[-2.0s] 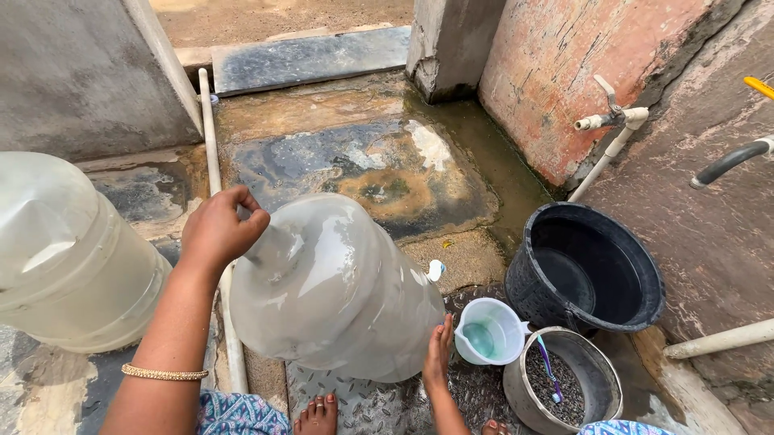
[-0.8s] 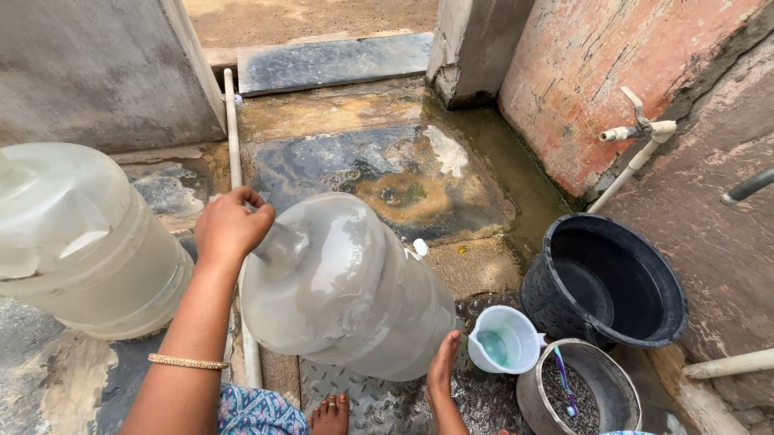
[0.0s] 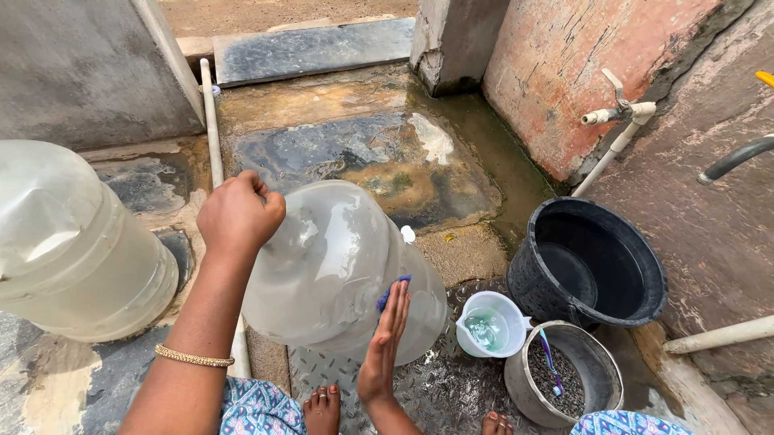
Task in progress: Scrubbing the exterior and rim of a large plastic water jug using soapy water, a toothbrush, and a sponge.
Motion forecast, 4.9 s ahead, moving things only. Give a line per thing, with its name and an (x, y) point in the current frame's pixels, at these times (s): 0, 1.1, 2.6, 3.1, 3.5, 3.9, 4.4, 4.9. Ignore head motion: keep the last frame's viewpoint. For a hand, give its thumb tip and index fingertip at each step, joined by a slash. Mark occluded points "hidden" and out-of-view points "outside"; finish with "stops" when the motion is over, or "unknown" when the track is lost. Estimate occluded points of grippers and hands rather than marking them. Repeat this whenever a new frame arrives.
clear plastic water jug with spigot: (341, 274) (357, 275) (364, 276) (361, 280) (358, 273) (336, 271) (342, 265) (344, 270)
blue scrubbing sponge: (392, 292) (372, 302) (365, 213) (328, 258) (270, 263) (360, 283) (385, 301) (376, 312)
left hand: (269, 199)/(261, 198) (304, 196)/(293, 193) (317, 173)/(310, 180) (334, 176)/(331, 179) (328, 177)/(326, 180) (295, 181)/(295, 183) (288, 181)/(286, 183) (275, 184)/(275, 184)
right hand: (391, 328)/(407, 287) (334, 358)/(377, 293) (300, 252)/(330, 190) (282, 312)/(287, 260) (264, 280)/(279, 259) (313, 347)/(346, 288) (348, 336)/(398, 294) (350, 350)/(390, 297)

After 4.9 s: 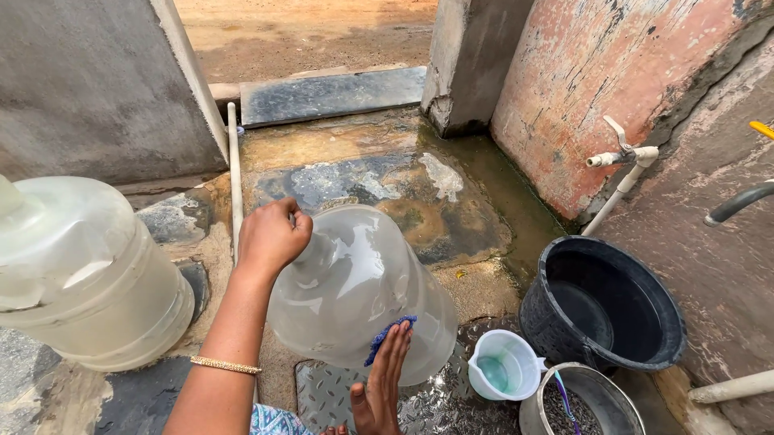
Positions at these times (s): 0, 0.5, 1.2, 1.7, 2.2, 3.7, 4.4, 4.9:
clear plastic water jug with spigot: (359, 296) (360, 300) (355, 305) (357, 310) (356, 304) (338, 307) (342, 308) (351, 295)
blue scrubbing sponge: (389, 338) (392, 325) (391, 369) (451, 341) (448, 366) (443, 345) (433, 386) (407, 321)
left hand: (298, 212)/(298, 212) (310, 217)/(309, 217) (307, 217)/(303, 221) (318, 231)/(313, 230) (303, 227)/(294, 227) (251, 227)/(243, 226) (255, 223)/(246, 224) (300, 237)/(259, 213)
right hand: (364, 376)/(403, 324) (345, 381)/(396, 323) (354, 395)/(393, 365) (444, 348)/(455, 339) (440, 359)/(446, 363) (427, 347)/(445, 336) (470, 361)/(448, 375) (406, 341)/(420, 318)

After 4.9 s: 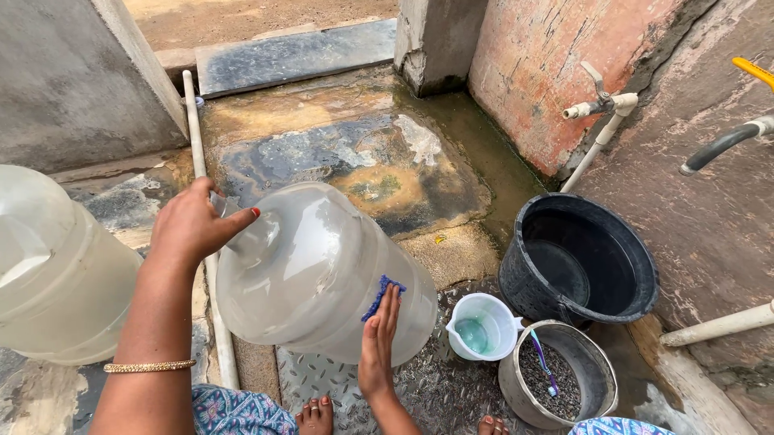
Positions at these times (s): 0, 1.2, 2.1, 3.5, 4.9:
clear plastic water jug with spigot: (323, 275) (327, 278) (332, 275) (350, 283) (347, 288)
blue scrubbing sponge: (383, 297) (354, 337) (331, 277) hidden (305, 293)
left hand: (261, 220)/(215, 196) (268, 212)/(229, 189) (278, 205)/(248, 193) (272, 188)/(264, 193) (289, 184)/(286, 185)
right hand: (382, 318)/(398, 292) (321, 381)/(359, 334) (287, 344)/(321, 279) (222, 308)/(232, 255) (272, 337)/(284, 286)

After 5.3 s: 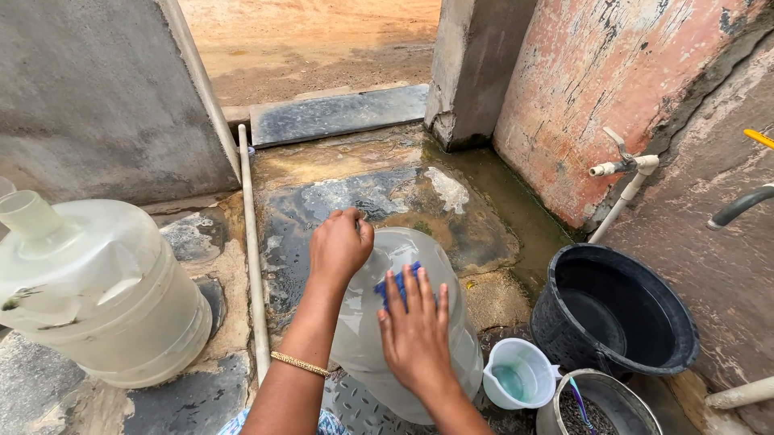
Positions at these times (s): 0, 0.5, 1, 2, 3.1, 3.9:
clear plastic water jug with spigot: (402, 321) (391, 319) stops
blue scrubbing sponge: (398, 283) (422, 276) (430, 324) (468, 362) (439, 380) (439, 326)
left hand: (361, 221)/(358, 219) (342, 225)/(340, 223) (327, 229)/(328, 231) (314, 229)/(315, 231) (318, 240)/(309, 231) (330, 243)/(319, 239)
right hand: (381, 312)/(388, 273) (408, 298)/(418, 266) (422, 344)/(446, 312) (456, 371)/(481, 360) (410, 405)/(451, 370) (432, 363)/(451, 320)

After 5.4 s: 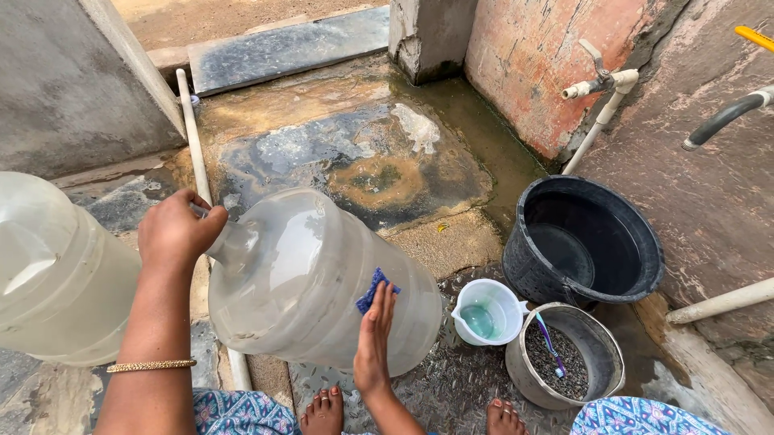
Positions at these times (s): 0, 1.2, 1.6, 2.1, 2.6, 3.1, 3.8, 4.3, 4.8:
clear plastic water jug with spigot: (322, 283) (331, 286) (335, 283) (338, 281) (341, 283) (331, 297) (339, 284) stops
blue scrubbing sponge: (376, 290) (364, 333) (358, 286) (327, 279) (310, 275) (324, 223) (377, 247) (370, 272) (363, 316)
left hand: (224, 216)/(207, 213) (246, 202)/(234, 202) (261, 190)/(250, 190) (260, 192)/(251, 192) (265, 191)/(251, 184) (286, 193)/(273, 185) (304, 194)/(283, 184) (294, 191)/(279, 183) (291, 200)/(270, 191)
right hand: (374, 314)/(384, 283) (335, 385)/(376, 330) (312, 353)/(366, 281) (284, 353)/(325, 278) (274, 348)/(291, 277) (292, 261)/(312, 217) (348, 289)/(357, 245) (339, 312)/(352, 267) (336, 347)/(354, 310)

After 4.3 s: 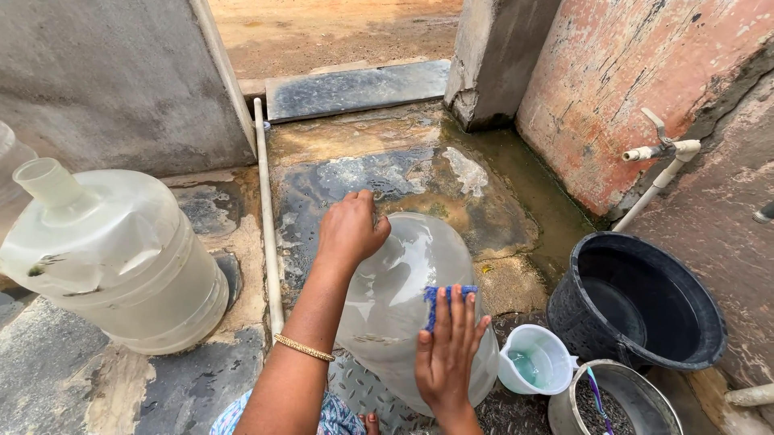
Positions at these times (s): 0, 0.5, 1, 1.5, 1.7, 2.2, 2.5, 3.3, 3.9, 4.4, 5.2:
clear plastic water jug with spigot: (410, 309) (413, 308) (394, 306) (393, 311) (390, 308) (393, 307) (394, 309) (390, 314) (391, 314) (386, 316) (387, 308)
blue scrubbing sponge: (449, 302) (432, 344) (452, 323) (461, 318) (412, 338) (447, 322) (489, 359) (466, 331) (468, 346) (482, 391) (494, 361)
left hand: (383, 219)/(369, 211) (380, 227)/(361, 216) (348, 219)/(320, 225) (344, 232)/(328, 224) (337, 230)/(323, 224) (333, 232)/(317, 228) (333, 230)/(318, 227) (335, 241)/(324, 233) (334, 240)/(321, 233) (322, 224)/(303, 221) (321, 227)/(302, 218)
right hand: (416, 337)/(432, 296) (402, 372)/(426, 337) (448, 349)/(464, 315) (463, 335)/(472, 312) (389, 401)/(422, 333) (441, 364)/(458, 314) (489, 362)/(493, 348) (494, 334)/(472, 320) (454, 361)/(467, 341) (527, 384)/(474, 373) (496, 361)/(490, 363)

